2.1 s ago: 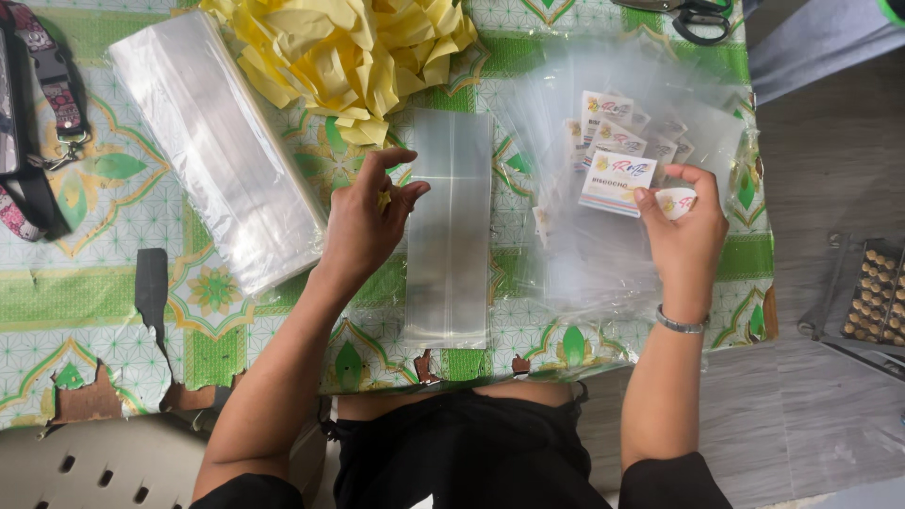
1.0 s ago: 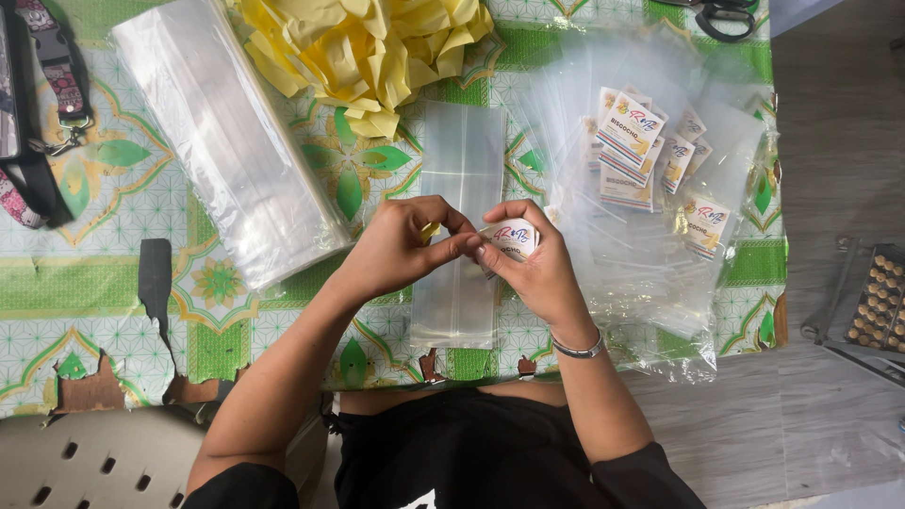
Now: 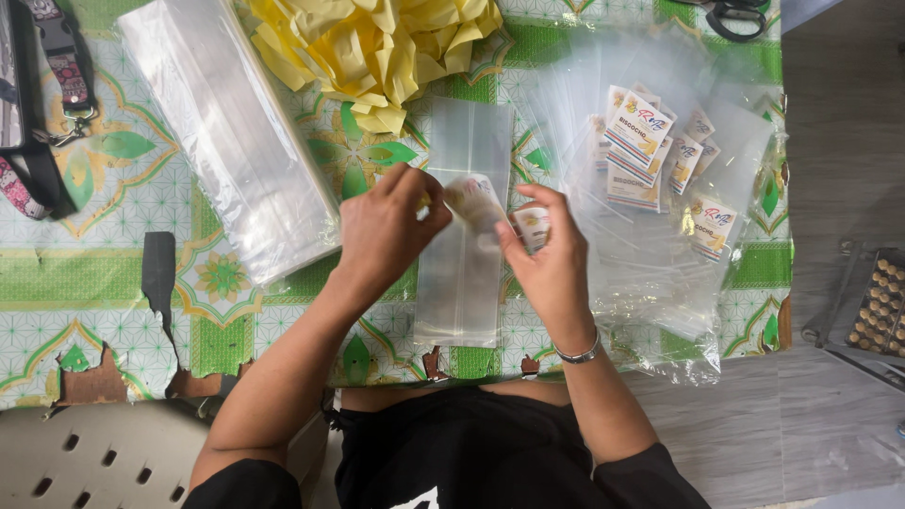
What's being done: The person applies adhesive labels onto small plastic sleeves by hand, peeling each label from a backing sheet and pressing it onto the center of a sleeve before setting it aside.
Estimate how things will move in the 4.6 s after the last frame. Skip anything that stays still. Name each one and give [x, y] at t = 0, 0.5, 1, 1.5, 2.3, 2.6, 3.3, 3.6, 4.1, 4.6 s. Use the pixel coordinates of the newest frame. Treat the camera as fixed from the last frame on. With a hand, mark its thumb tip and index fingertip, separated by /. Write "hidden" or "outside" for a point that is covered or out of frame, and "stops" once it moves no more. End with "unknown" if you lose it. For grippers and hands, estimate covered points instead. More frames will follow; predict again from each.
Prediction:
clear plastic sleeve: [464, 223] [464, 223] [464, 223] [464, 223] [464, 223] [464, 223] [464, 223] [455, 229] [471, 222] [643, 146]
curled bunch of printed labels: [530, 228] [514, 239] [532, 246] [553, 243] [520, 281] [523, 277] [502, 250] [494, 240] [509, 236] [688, 199]
crumpled yellow backing paper: [423, 209] [446, 240] [448, 237] [359, 215] [361, 277] [361, 287] hidden hidden hidden hidden
white printed adhesive label: [475, 202] [478, 199] [493, 237] [479, 224] [427, 279] [430, 271] [460, 244] [456, 243] [469, 231] [628, 169]
left hand: [449, 207]/[434, 203] [467, 233]/[457, 231] [484, 258]/[467, 238] [361, 151]/[355, 156] [398, 263]/[402, 265] [400, 273]/[401, 270] [438, 252]/[431, 238] [434, 195]/[410, 169] [425, 152]/[407, 145] [419, 145]/[403, 147]
right hand: [499, 226]/[519, 195] [483, 236]/[514, 202] [493, 246]/[522, 217] [517, 245]/[541, 217] [491, 276]/[508, 248] [489, 273]/[509, 243] [478, 252]/[500, 224] [474, 254]/[485, 222] [490, 240]/[501, 226] [653, 189]/[670, 182]

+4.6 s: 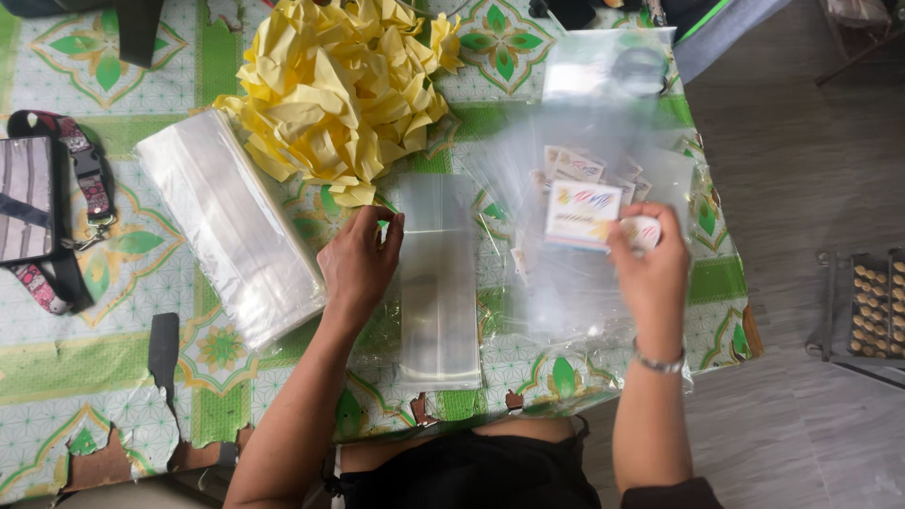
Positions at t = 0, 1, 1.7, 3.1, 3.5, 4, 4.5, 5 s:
curled bunch of printed labels: [641, 233] [472, 255] [436, 234] [444, 244] [447, 246] [477, 260] [507, 282] [496, 291]
crumpled yellow backing paper: hidden [421, 264] [401, 256] [406, 260] [408, 262] [419, 276] stops
white printed adhesive label: [583, 215] [593, 198] stops
left hand: [400, 219]/[388, 222] [459, 267]/[447, 269] [435, 246]/[426, 253] [441, 252]/[426, 262] [443, 254]/[430, 263] [457, 266]/[441, 266] [457, 288]/[448, 277] [455, 295]/[458, 293]
right hand: [609, 229]/[623, 221] [462, 234]/[472, 209] [602, 332]/[625, 243] [564, 314]/[568, 241] [656, 333]/[647, 353] [728, 310]/[668, 256] [487, 273]/[476, 258] [474, 291]/[477, 281]

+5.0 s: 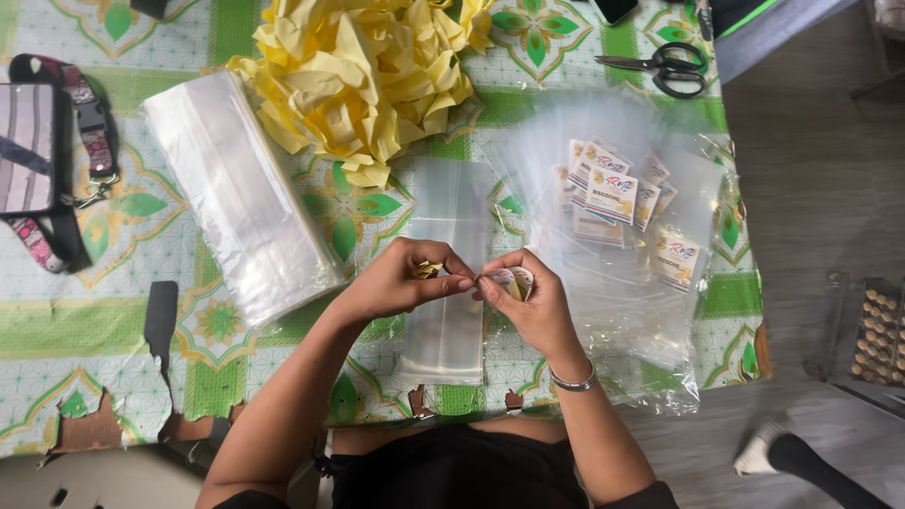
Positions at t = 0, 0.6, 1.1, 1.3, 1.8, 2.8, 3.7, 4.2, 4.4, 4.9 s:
curled bunch of printed labels: [508, 284] [501, 286] [502, 278] [505, 274] [499, 265] [511, 274] [526, 270] [555, 266] [538, 270] [538, 270]
crumpled yellow backing paper: [427, 269] [434, 269] [433, 265] [431, 267] [438, 261] [441, 267] [405, 270] [428, 274] [423, 271] [410, 262]
white printed adhesive label: hidden hidden hidden hidden hidden [493, 247] [476, 263] [522, 263] [496, 269] [482, 250]
left hand: [467, 285]/[469, 283] [468, 295]/[469, 287] [471, 280]/[469, 276] [466, 278]/[466, 269] [456, 253]/[449, 252] [464, 267]/[464, 252] [421, 250]/[418, 252] [473, 291]/[454, 261] [475, 275]/[468, 267] [455, 263]/[447, 251]
right hand: [484, 282]/[488, 272] [480, 287]/[480, 276] [480, 278]/[481, 269] [480, 273]/[483, 265] [474, 262]/[487, 245] [480, 267]/[511, 241] [499, 273]/[530, 243] [528, 265]/[552, 239] [509, 269]/[530, 241] [504, 263]/[528, 242]

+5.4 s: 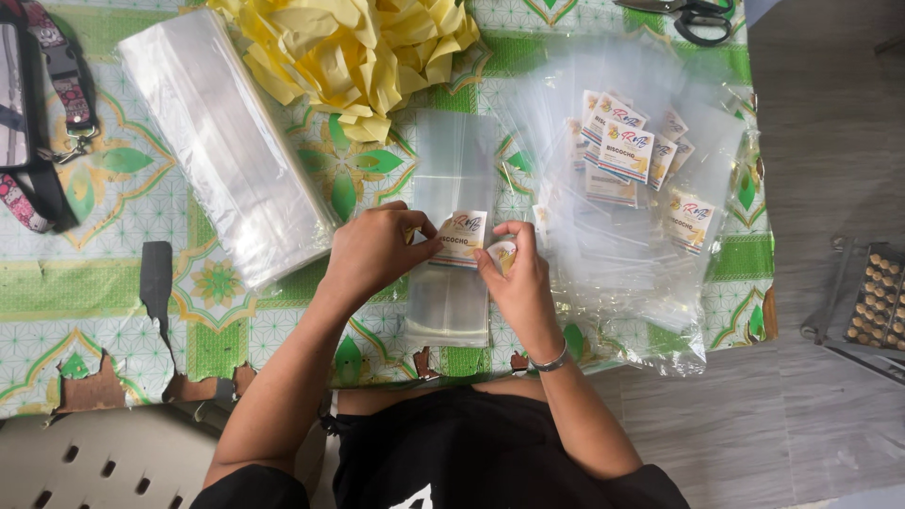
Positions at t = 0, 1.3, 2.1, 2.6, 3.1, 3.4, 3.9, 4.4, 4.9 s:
clear plastic sleeve: [452, 229] [461, 234] [618, 115] stops
curled bunch of printed labels: [502, 254] [504, 255] [677, 212] [530, 150] [531, 146] [518, 145] [532, 143] [539, 133] [530, 134]
crumpled yellow backing paper: [410, 236] [397, 183] [404, 160] [417, 137] [416, 136] [434, 139] [440, 134] [445, 136] [452, 148]
white printed adhesive label: [458, 239] [459, 241] [619, 122] stops
left hand: [440, 246]/[427, 239] [420, 179]/[397, 170] [448, 153]/[442, 114] [484, 130]/[475, 101] [477, 156]/[467, 144] [476, 143]/[464, 126] [486, 153]/[474, 136] [481, 149]/[478, 132] [475, 151]/[478, 136]
right hand: [476, 251]/[499, 230] [481, 245]/[495, 238] [658, 195]/[663, 170] [491, 155]/[494, 127] [483, 159]/[502, 133] [485, 149]/[485, 128] [496, 147]/[493, 135] [502, 134]/[502, 124] [486, 142]/[499, 124]

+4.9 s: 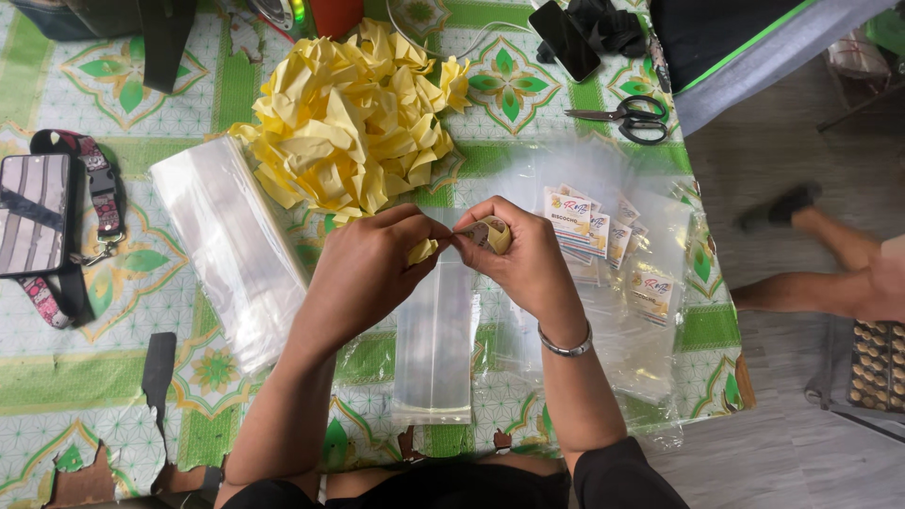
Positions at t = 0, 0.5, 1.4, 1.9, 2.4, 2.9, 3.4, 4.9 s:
curled bunch of printed labels: [488, 235] [487, 229] [520, 213] [486, 228] [510, 219] [565, 205] [549, 214] [518, 397]
crumpled yellow backing paper: [421, 252] [416, 236] [404, 218] [425, 228] [398, 240] [295, 230] [439, 236] [371, 367]
white printed adhesive label: hidden hidden [464, 215] [448, 185] [457, 227] [495, 207] [497, 207] [425, 375]
left hand: [441, 252]/[443, 240] [437, 244]/[431, 231] [422, 224]/[410, 210] [442, 231]/[421, 223] [439, 253]/[432, 241] [296, 211]/[292, 175] [482, 251]/[447, 231] [399, 378]/[393, 374]
right hand: [454, 243]/[464, 228] [452, 234]/[464, 215] [466, 220]/[498, 190] [447, 221]/[473, 184] [470, 223]/[500, 196] [524, 207]/[554, 179] [507, 217]/[531, 183] [490, 400]/[496, 363]

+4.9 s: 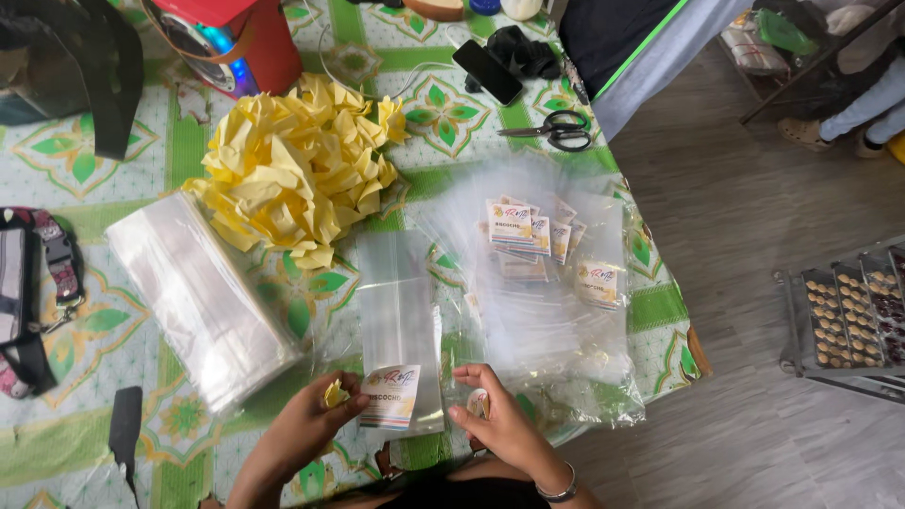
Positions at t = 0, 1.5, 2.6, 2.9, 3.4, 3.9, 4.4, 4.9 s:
clear plastic sleeve: [400, 335] [400, 335] [402, 337] [399, 340] [439, 303] [526, 228] [516, 229] [511, 224]
curled bunch of printed labels: [479, 404] [453, 359] [444, 344] [451, 346] [490, 314] [544, 244] [502, 232] [406, 292]
crumpled yellow backing paper: [335, 394] [360, 362] [367, 324] [358, 323] [340, 328] [345, 333] [349, 329] [345, 297]
white printed adhesive label: [389, 396] [399, 358] [405, 352] [408, 349] [442, 311] [524, 231] [517, 231] [510, 230]
left hand: [363, 401]/[358, 399] [378, 363]/[368, 362] [393, 324]/[361, 315] [385, 315]/[359, 311] [364, 306]/[349, 311] [368, 310]/[354, 318] [378, 313]/[361, 316] [374, 284]/[378, 284]
right hand: [452, 411]/[456, 375] [425, 361]/[443, 333] [423, 351]/[437, 326] [426, 343]/[437, 340] [468, 305]/[468, 297] [522, 238]/[536, 219] [490, 234]/[481, 210] [386, 294]/[391, 263]

